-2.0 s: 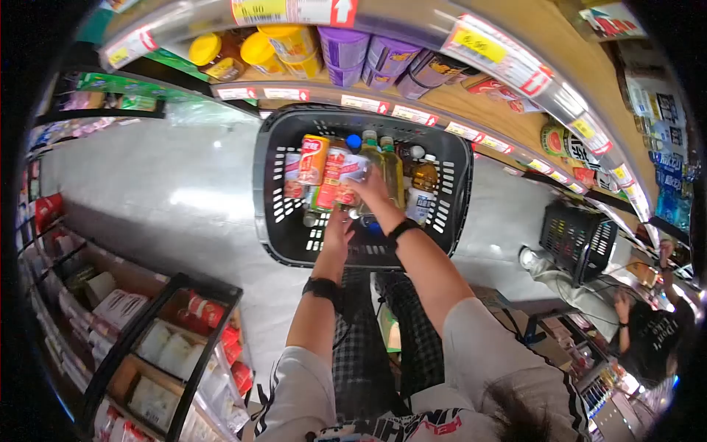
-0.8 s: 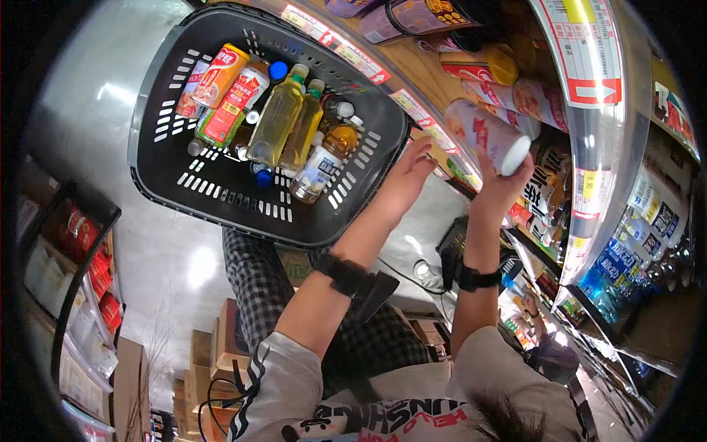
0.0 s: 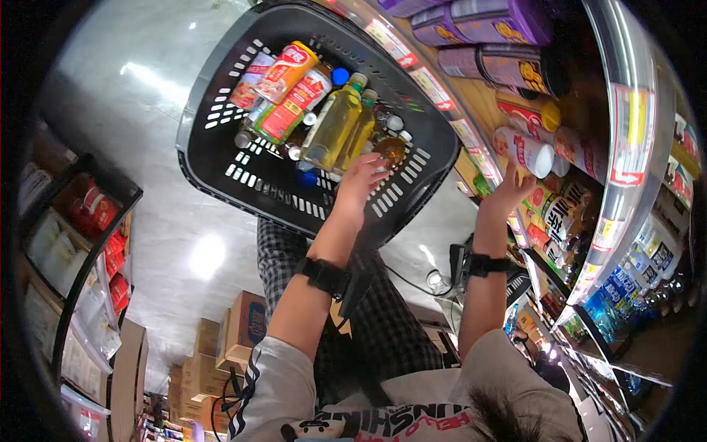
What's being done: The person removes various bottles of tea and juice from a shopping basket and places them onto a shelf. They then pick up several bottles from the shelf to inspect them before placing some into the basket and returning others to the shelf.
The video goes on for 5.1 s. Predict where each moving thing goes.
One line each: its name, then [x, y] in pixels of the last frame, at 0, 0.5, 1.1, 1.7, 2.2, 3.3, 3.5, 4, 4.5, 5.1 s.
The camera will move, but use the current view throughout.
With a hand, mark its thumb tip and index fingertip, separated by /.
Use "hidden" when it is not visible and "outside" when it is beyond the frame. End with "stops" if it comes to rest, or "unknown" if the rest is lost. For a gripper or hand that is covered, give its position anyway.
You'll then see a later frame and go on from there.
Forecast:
red-orange bottle with yellow cap: [286, 71] [286, 71] [318, 94] [524, 155] [524, 131] [515, 129] stops
large grapefruit iced tea bottle: [295, 104] [295, 104] [295, 104] [295, 104] [295, 104] [293, 102] [294, 104] [337, 133] [495, 282] [523, 292]
left hand: [373, 162]/[378, 156] [248, 97]/[256, 89] [278, 114]/[289, 111] [486, 151]/[478, 120] [510, 152]/[503, 126] [268, 121]/[264, 123] [262, 124]/[269, 131] [270, 122]/[304, 138] [458, 318]/[488, 243] [498, 296]/[533, 282]
right hand: [512, 163]/[534, 170] [303, 70]/[333, 64] [299, 99]/[352, 71] [528, 176]/[559, 162] [523, 144]/[554, 135] [287, 85]/[327, 90] [286, 85]/[322, 92] [325, 150]/[370, 118] [528, 320]/[530, 272] [553, 309]/[542, 288]

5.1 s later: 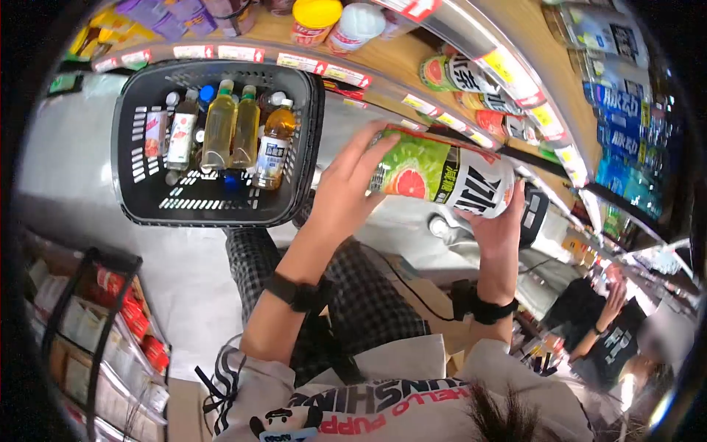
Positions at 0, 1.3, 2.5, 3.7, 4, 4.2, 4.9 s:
large grapefruit iced tea bottle: [442, 175] [444, 48] [453, 78] stops
yellow tea bottle with green neck: [219, 127] [219, 127] [219, 127] [198, 170] [237, 360] outside hidden
left hand: [385, 191]/[397, 139] [444, 98]/[413, 50] [270, 142]/[266, 132] [159, 214]/[192, 205] [201, 417]/[274, 399] outside unknown
right hand: [519, 182]/[486, 161] [458, 34]/[472, 25] [364, 112]/[365, 88] [178, 209]/[192, 163] outside unknown

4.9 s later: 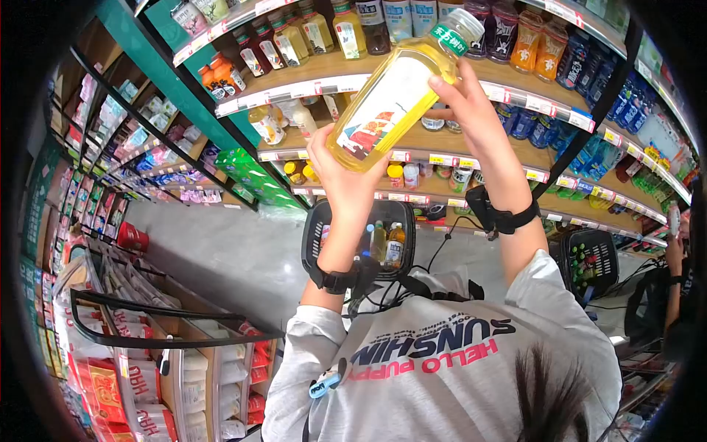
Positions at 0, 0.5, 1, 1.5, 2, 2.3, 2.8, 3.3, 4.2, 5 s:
yellow tea bottle with green neck: [398, 97] [355, 145] [326, 118] stops
yellow tea bottle with green neck: [379, 242] [379, 242] [379, 242] [379, 242] [379, 242] [379, 242] [379, 242] [378, 243] [380, 193] [356, 116]
left hand: [386, 153]/[334, 128] [339, 167]/[314, 141] [325, 139]/[312, 125] [328, 135]/[317, 121] [313, 240]/[312, 237] [320, 254]/[324, 256] [368, 245]/[371, 247] [362, 248]/[367, 252] [365, 203]/[374, 198] [344, 127]/[350, 124]
right hand: [434, 77]/[437, 57] [350, 147]/[356, 118] [315, 127]/[321, 106] [318, 106]/[325, 99] [376, 201]/[379, 198] [411, 251]/[411, 249] [373, 239]/[378, 237] [372, 238]/[379, 236] [370, 193]/[376, 163] [353, 120]/[366, 105]

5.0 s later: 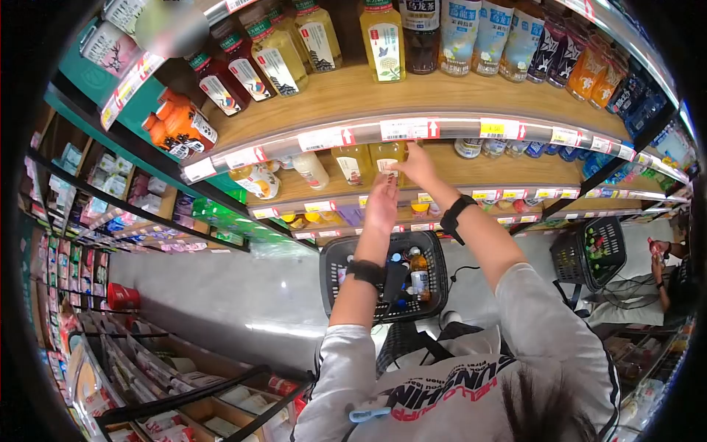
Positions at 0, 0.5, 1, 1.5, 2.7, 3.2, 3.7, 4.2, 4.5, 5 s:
amber oolong tea bottle: [420, 275] [420, 275] [420, 275] [417, 276] [526, 294] [542, 289] [508, 282] [535, 193] [529, 160] [507, 164]
left hand: [383, 182]/[382, 172] [375, 279]/[377, 273] [399, 303]/[401, 301] [409, 296]/[408, 294] [540, 369]/[520, 325] [549, 375]/[535, 317] [484, 339]/[490, 283] [536, 205]/[522, 179] [527, 177]/[512, 158] [489, 217]/[487, 205]
right hand: [388, 168]/[400, 142] [410, 224]/[412, 206] [425, 294]/[426, 291] [411, 281]/[428, 275] [575, 277]/[561, 264] [601, 282]/[575, 248] [541, 300]/[530, 262] [542, 210]/[557, 171] [538, 168]/[540, 143] [517, 158]/[514, 152]

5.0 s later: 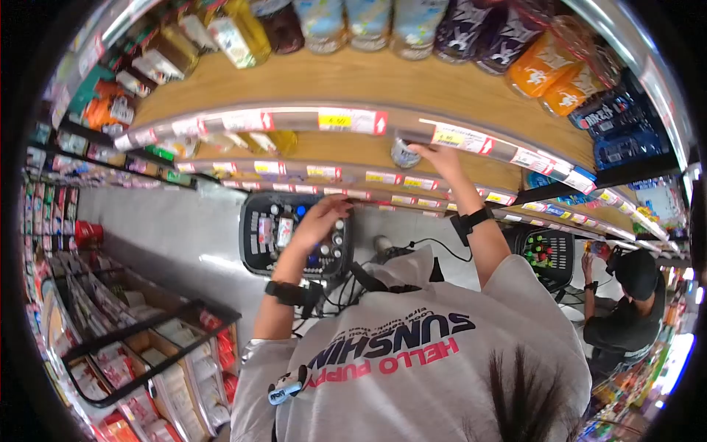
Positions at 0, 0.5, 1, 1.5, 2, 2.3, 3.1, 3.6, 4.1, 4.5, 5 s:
small pink bottle with white cap: [265, 231] [265, 231] [265, 231] [269, 232] [317, 224] [354, 196] [367, 176] stops
pale juice bottle with white fruit label: [285, 230] [285, 230] [285, 230] [285, 230] [285, 230] [285, 230] [285, 230] [285, 230] [282, 231] [282, 239] [330, 261]
left hand: [340, 213]/[346, 198] [264, 265]/[268, 263] [261, 241]/[261, 243] [263, 242]/[267, 242] [303, 231]/[308, 229] [329, 214]/[333, 207] [311, 233]/[318, 232] [273, 242]/[279, 244] [266, 242]/[275, 245] [266, 249]/[275, 252] [344, 304]/[343, 275]
right hand: [411, 149]/[416, 140] [337, 253]/[334, 243] [271, 230]/[275, 228] [263, 231]/[274, 219] [313, 230]/[319, 208] [348, 203]/[362, 185] [355, 191]/[368, 183] [283, 230]/[290, 228] [273, 231]/[285, 230] [279, 244]/[284, 237] [341, 298]/[348, 258]

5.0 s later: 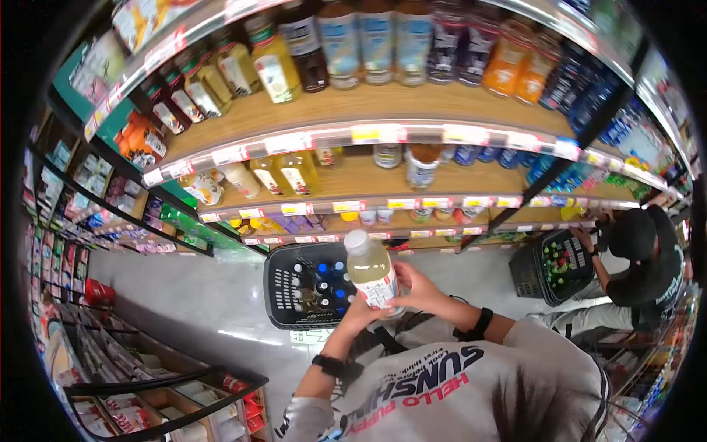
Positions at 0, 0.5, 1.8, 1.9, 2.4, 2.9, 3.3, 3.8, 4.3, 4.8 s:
pale juice bottle with white fruit label: [371, 274] [458, 283] [291, 284] [285, 281] [262, 272] [256, 266] [267, 267] [208, 203] [211, 185] [209, 187]
left hand: [392, 310]/[386, 284] [454, 323]/[445, 281] [276, 321]/[272, 281] [272, 317]/[266, 279] [254, 311]/[247, 278] [241, 312]/[241, 284] [254, 308]/[240, 271] [199, 219]/[205, 209] [196, 202]/[205, 192] [192, 247]/[202, 241]
right hand: [388, 304]/[390, 264] [480, 311]/[483, 255] [282, 307]/[284, 269] [270, 302]/[273, 263] [247, 289]/[249, 254] [246, 234]/[252, 220] [268, 268]/[255, 231] [193, 216]/[196, 189] [192, 181]/[209, 176] [191, 176]/[200, 168]

